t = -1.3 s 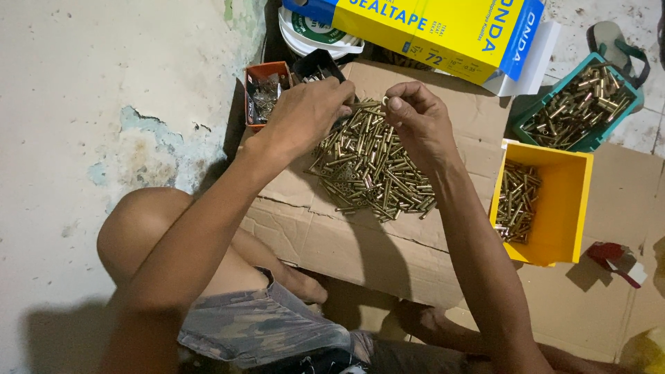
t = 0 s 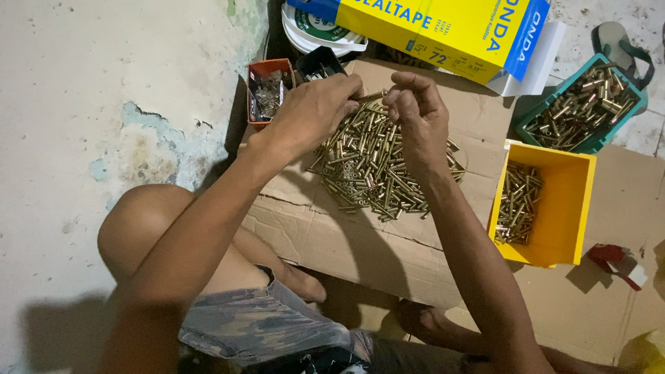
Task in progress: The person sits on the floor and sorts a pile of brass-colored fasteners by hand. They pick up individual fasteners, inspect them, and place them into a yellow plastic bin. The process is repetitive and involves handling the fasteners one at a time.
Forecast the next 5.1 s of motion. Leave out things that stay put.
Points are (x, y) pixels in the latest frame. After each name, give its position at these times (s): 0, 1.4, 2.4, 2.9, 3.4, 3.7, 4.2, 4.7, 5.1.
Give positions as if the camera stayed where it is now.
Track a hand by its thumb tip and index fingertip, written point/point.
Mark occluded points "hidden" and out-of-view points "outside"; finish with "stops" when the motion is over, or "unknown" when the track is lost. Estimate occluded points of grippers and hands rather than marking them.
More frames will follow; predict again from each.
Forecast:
brass anchor bolt: (371, 98) (369, 103) (370, 101) (375, 106) (374, 108) (374, 112) (379, 109) stops
left hand: (356, 101)/(363, 87) (354, 108)/(357, 98) (352, 105)/(356, 92) (357, 105)/(360, 94) (360, 112)/(360, 101) (358, 111)/(362, 101) (365, 110)/(365, 103) (367, 111)/(364, 102) (366, 115)/(364, 108)
right hand: (401, 91)/(398, 78) (337, 179)/(338, 176) (402, 102)/(406, 92) (391, 110)/(393, 98) (391, 110)/(392, 99) (389, 111)/(393, 105) (396, 107)/(400, 103) (398, 108)/(401, 100) (396, 103)/(402, 110)

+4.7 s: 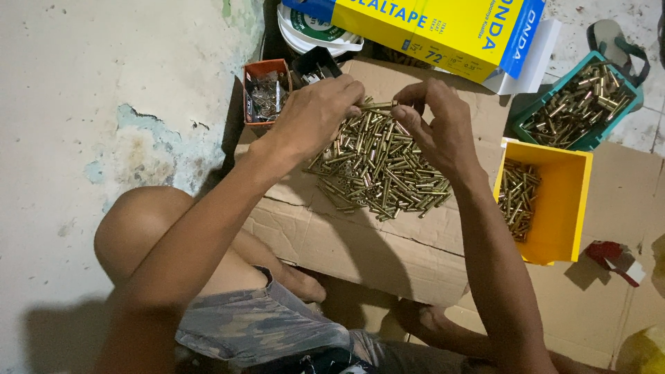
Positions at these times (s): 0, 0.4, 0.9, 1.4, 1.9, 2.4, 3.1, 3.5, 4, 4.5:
left hand: (364, 110)/(360, 101) (363, 114)/(360, 107) (364, 116)/(360, 107) (357, 117)/(354, 111) (360, 115)/(360, 109) (371, 117)/(368, 109) (366, 125)/(360, 113) (345, 135)/(342, 125) (335, 146)/(346, 132) (336, 152)/(337, 147)
right hand: (394, 106)/(397, 99) (392, 101)/(398, 109) (396, 103)/(400, 112) (388, 112)/(395, 119) (391, 110)/(395, 127) (396, 110)/(404, 124) (562, 145)/(567, 142) (561, 160)/(577, 148) (492, 127)/(493, 120) (478, 130)/(478, 123)

